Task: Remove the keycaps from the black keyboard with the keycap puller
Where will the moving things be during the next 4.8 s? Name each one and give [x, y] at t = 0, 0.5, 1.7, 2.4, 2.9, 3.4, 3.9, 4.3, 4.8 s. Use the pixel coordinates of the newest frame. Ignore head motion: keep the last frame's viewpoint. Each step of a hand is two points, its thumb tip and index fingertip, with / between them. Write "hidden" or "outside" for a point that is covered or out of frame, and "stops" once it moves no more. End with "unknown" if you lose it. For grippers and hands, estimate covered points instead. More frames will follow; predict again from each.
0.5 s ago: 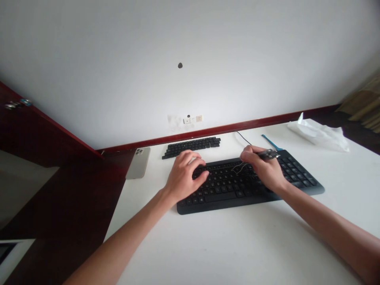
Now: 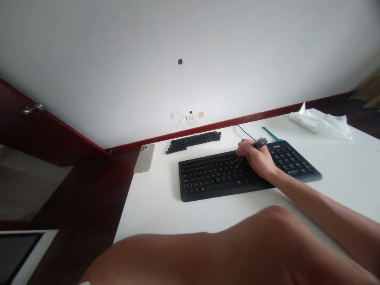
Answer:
black wire keycap puller: [255, 146] [258, 146] [222, 151] [223, 147] [223, 157] [221, 177] [222, 205] [228, 202] [228, 201]
right hand: [239, 143]/[249, 154] [241, 141]/[249, 153] [207, 151]/[219, 161] [208, 152]/[223, 159] [207, 164]/[220, 172] [209, 181]/[220, 182] [210, 197]/[222, 200] [209, 191]/[226, 195] [209, 191]/[225, 197]

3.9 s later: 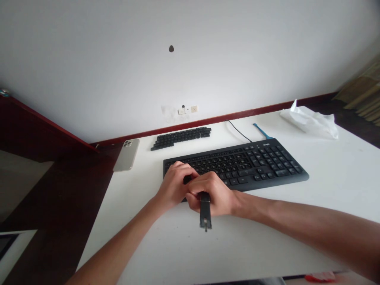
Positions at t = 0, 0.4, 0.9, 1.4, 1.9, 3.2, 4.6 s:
black wire keycap puller: [205, 210] [210, 207] [211, 206] [213, 204] [214, 204] [216, 205] [214, 179]
left hand: [194, 181]/[197, 185] [200, 184]/[208, 174] [209, 189]/[221, 169] [211, 190]/[227, 173] [211, 189]/[225, 173] [210, 189]/[225, 173] [210, 182]/[226, 170]
right hand: [192, 201]/[205, 204] [191, 194]/[209, 199] [192, 194]/[208, 201] [195, 192]/[206, 201] [194, 190]/[207, 201] [193, 190]/[211, 200] [191, 178]/[200, 186]

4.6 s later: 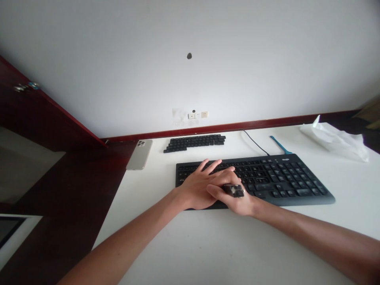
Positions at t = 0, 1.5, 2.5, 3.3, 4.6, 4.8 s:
black wire keycap puller: [233, 190] [253, 152] [254, 141] [252, 142] stops
left hand: [225, 192]/[243, 181] [230, 192]/[241, 182] [215, 179]/[212, 180] [187, 158]/[189, 159] [187, 159]/[187, 156] [187, 158]/[188, 154]
right hand: [208, 186]/[217, 196] [227, 150]/[243, 164] [232, 142]/[245, 153] [230, 142]/[243, 154] stops

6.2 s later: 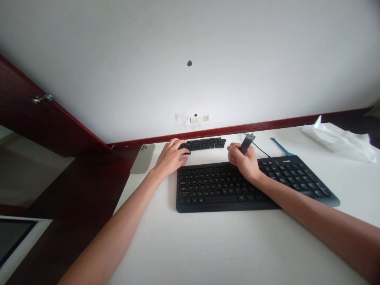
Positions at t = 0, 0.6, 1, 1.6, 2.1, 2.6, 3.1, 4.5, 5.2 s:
black wire keycap puller: [246, 144] [246, 144] [244, 144] [244, 144] [244, 145] [244, 144] [244, 141] [237, 158] [237, 215]
left hand: [187, 157]/[189, 154] [180, 152]/[189, 149] [180, 154]/[190, 154] [180, 150]/[183, 142] [198, 160]/[200, 158] [236, 210]/[230, 190] [236, 216]/[226, 191] [225, 194]/[216, 190] [220, 191]/[221, 189]
right hand: [227, 147]/[239, 158] [226, 146]/[238, 158] [226, 147]/[237, 159] [226, 147]/[237, 159] [225, 147]/[237, 159] [226, 147]/[237, 159] [228, 143]/[238, 152] [219, 165]/[232, 174] [217, 206]/[234, 207]

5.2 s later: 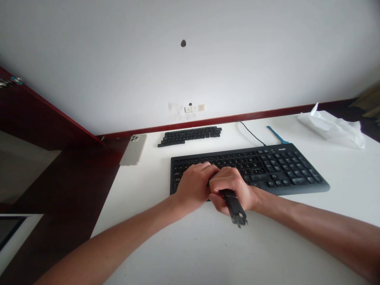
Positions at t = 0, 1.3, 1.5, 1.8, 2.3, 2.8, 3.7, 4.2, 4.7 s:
black wire keycap puller: [233, 205] [234, 177] [239, 162] [242, 160] [245, 145] [252, 134] [247, 133] [243, 134] [242, 134]
left hand: [215, 180]/[217, 179] [224, 184]/[233, 170] [226, 183]/[229, 179] [226, 182]/[230, 177] [225, 181]/[228, 172] [227, 188]/[232, 166] [186, 148]/[188, 148] [184, 146]/[186, 145] [186, 150]/[189, 150]
right hand: [213, 196]/[231, 197] [210, 175]/[228, 183] [214, 163]/[228, 176] [215, 162]/[229, 175] [221, 148]/[234, 162] [228, 136]/[240, 147] [224, 134]/[235, 148] stops

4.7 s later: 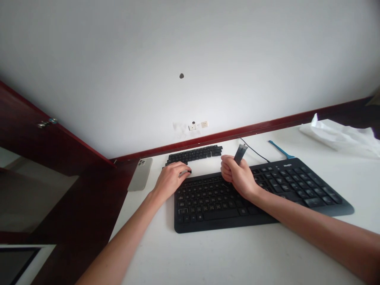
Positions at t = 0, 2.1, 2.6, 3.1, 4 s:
black wire keycap puller: [239, 155] [239, 155] [238, 154] [256, 156] [256, 165]
black keycap: [189, 172] hidden [187, 163] stops
left hand: [189, 172]/[192, 172] [214, 166]/[194, 182] unknown
right hand: [219, 157]/[233, 169] [219, 156]/[232, 169] [218, 156]/[231, 169] [232, 157]/[244, 170] [233, 168]/[250, 181]

